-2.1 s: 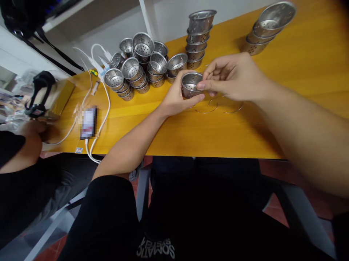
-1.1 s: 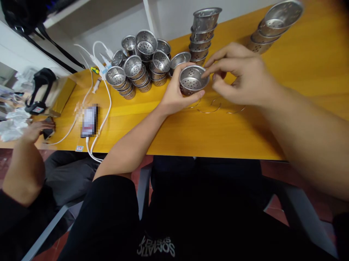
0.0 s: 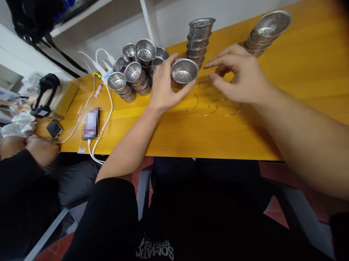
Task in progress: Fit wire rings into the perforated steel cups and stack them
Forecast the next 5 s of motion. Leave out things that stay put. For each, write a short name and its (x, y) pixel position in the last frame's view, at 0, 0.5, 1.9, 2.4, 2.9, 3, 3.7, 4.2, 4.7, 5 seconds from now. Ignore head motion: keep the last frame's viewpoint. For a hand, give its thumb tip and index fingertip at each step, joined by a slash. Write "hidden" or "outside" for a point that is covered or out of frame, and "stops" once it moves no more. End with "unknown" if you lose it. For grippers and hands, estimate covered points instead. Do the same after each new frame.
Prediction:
perforated steel cup: (184, 74) (176, 47) (177, 63) stops
perforated steel cup: (272, 25) (272, 25) (272, 25) (268, 32) (249, 29) (218, 59) (190, 80) (189, 80) (192, 81) (189, 83)
thin wire ring: (207, 114) (207, 114) (207, 114) (207, 114) (207, 114) (207, 114) (207, 114) (204, 109) (209, 95) (218, 73)
left hand: (192, 84)/(181, 53) (174, 65)/(177, 33) (198, 99)/(201, 93) (195, 98)/(198, 92) (193, 94)/(194, 73) (198, 95)/(194, 67) (200, 86)/(193, 65) (198, 86)/(191, 66) (200, 91)/(192, 70) (201, 94)/(194, 68)
right hand: (206, 78)/(201, 70) (208, 76)/(203, 70) (267, 31)/(273, 17) (250, 46)/(260, 45) (234, 47)/(246, 43) (210, 76)/(223, 70) (203, 94)/(204, 80) (207, 107)/(204, 107) (210, 102)/(212, 99) (218, 78)/(218, 75)

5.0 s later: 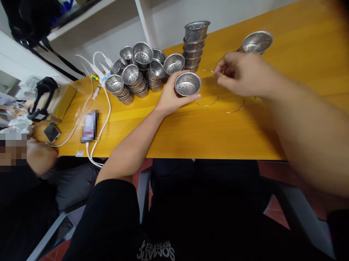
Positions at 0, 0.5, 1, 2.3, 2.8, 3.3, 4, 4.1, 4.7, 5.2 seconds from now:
perforated steel cup: (187, 85) (185, 81) (189, 84) (195, 88) (188, 86) (191, 87) (190, 87) (190, 87) (191, 86) (186, 83)
thin wire ring: (215, 75) (209, 70) (204, 72) (202, 77) (197, 81) (196, 87) (196, 88) (195, 88) (196, 87) (190, 83)
left hand: (199, 95)/(191, 70) (197, 90)/(188, 65) (198, 95)/(189, 70) (207, 100)/(196, 72) (194, 85)/(192, 78) (200, 100)/(194, 76) (196, 100)/(192, 75) (196, 100)/(192, 75) (198, 98)/(193, 73) (195, 91)/(188, 69)
right hand: (215, 79)/(215, 76) (208, 72)/(209, 72) (202, 74)/(205, 74) (197, 82)/(201, 80) (200, 88)/(198, 82) (197, 95)/(201, 89) (197, 96)/(199, 92) (198, 97)/(199, 93) (197, 97)/(197, 93) (194, 92)/(191, 87)

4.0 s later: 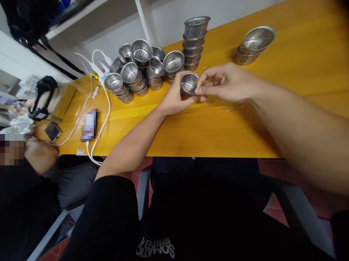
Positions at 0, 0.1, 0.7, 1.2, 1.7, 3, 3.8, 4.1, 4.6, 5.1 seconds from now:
perforated steel cup: (190, 85) (189, 85) (191, 84) (185, 81) (187, 82) hidden (124, 65) stops
thin wire ring: (195, 86) (194, 86) (195, 84) (189, 81) (189, 80) hidden hidden hidden hidden hidden
left hand: (196, 98)/(192, 73) (195, 98)/(192, 72) (197, 96)/(192, 70) (194, 89)/(187, 66) (194, 89)/(189, 66) unknown
right hand: (196, 94)/(198, 90) (197, 95)/(198, 91) (196, 95)/(197, 91) (194, 89)/(190, 85) (193, 98)/(185, 86) (200, 79)/(198, 71) (198, 81)/(197, 74) (214, 59)/(215, 57) (248, 43)/(262, 18) (240, 56)/(250, 53)

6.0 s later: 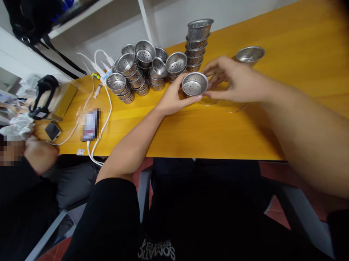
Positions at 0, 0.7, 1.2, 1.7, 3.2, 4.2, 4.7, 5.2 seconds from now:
perforated steel cup: (194, 86) (194, 89) (194, 90) (194, 89) (185, 84) (191, 86) stops
thin wire ring: (225, 82) (224, 85) (224, 87) (223, 88) (216, 68) (203, 75) (202, 77) (197, 81)
left hand: (198, 99)/(196, 70) (199, 101)/(195, 80) (200, 102)/(196, 81) (200, 102)/(195, 81) (195, 97)/(187, 70) (198, 98)/(192, 72) (203, 100)/(195, 73) (202, 97)/(195, 74)
right hand: (203, 94)/(203, 74) (235, 96)/(235, 96) (231, 98)/(239, 95) (227, 99)/(236, 94) (212, 66)/(214, 67) (200, 77)/(201, 78) (198, 79)/(200, 80) (196, 81)/(196, 82)

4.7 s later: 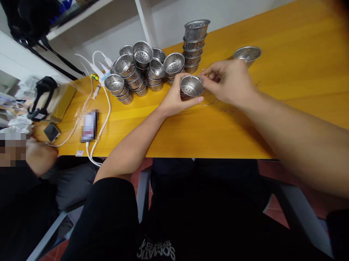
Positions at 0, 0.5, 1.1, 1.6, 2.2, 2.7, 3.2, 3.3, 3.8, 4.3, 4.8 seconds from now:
perforated steel cup: (191, 88) (190, 87) (189, 87) (190, 87) (188, 85) (161, 54) (102, 61) (106, 63) stops
perforated steel cup: (247, 55) (247, 55) (247, 55) (247, 55) (247, 55) (247, 55) (247, 55) (247, 55) (247, 55) (247, 55) (238, 59)
thin wire ring: (198, 78) (194, 81) (193, 86) (194, 84) (189, 84) hidden hidden hidden hidden hidden hidden
left hand: (201, 101)/(192, 74) (200, 97)/(192, 75) (198, 99)/(192, 76) (196, 99)/(191, 74) (196, 94)/(190, 70) (171, 68)/(156, 33) (106, 67)/(91, 53) (112, 72)/(95, 57) (115, 71)/(99, 57) (100, 38)/(83, 20) (195, 100)/(198, 97)
right hand: (194, 80)/(197, 80) (192, 81)/(193, 82) (191, 93)/(199, 87) (193, 86)/(197, 80) (195, 93)/(187, 89) (205, 73)/(202, 70) (205, 74)/(201, 72) (206, 74)/(201, 72) (204, 76)/(200, 75) (241, 44)/(240, 35) (225, 65)/(239, 64)

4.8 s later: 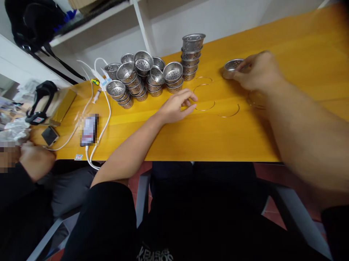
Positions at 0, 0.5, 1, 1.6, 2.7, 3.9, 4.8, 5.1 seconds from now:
perforated steel cup: (233, 70) (186, 97) (187, 99) (185, 98) (179, 96) (185, 96) stops
thin wire ring: (201, 86) (201, 87) (201, 89) (205, 91) (209, 87) (195, 83) (190, 92) (190, 95)
left hand: (194, 106)/(197, 103) (195, 108)/(190, 88) (193, 109)/(189, 90) (194, 110)/(187, 90) (190, 108)/(182, 86) (199, 104)/(185, 84) (196, 103)/(189, 88) (196, 106)/(190, 88)
right hand: (221, 74)/(234, 73) (194, 108)/(194, 97) (205, 95)/(200, 93) (213, 93)/(212, 93) (212, 93)/(211, 88) (194, 87)/(190, 86) (188, 94)/(191, 94) (188, 96)/(196, 95)

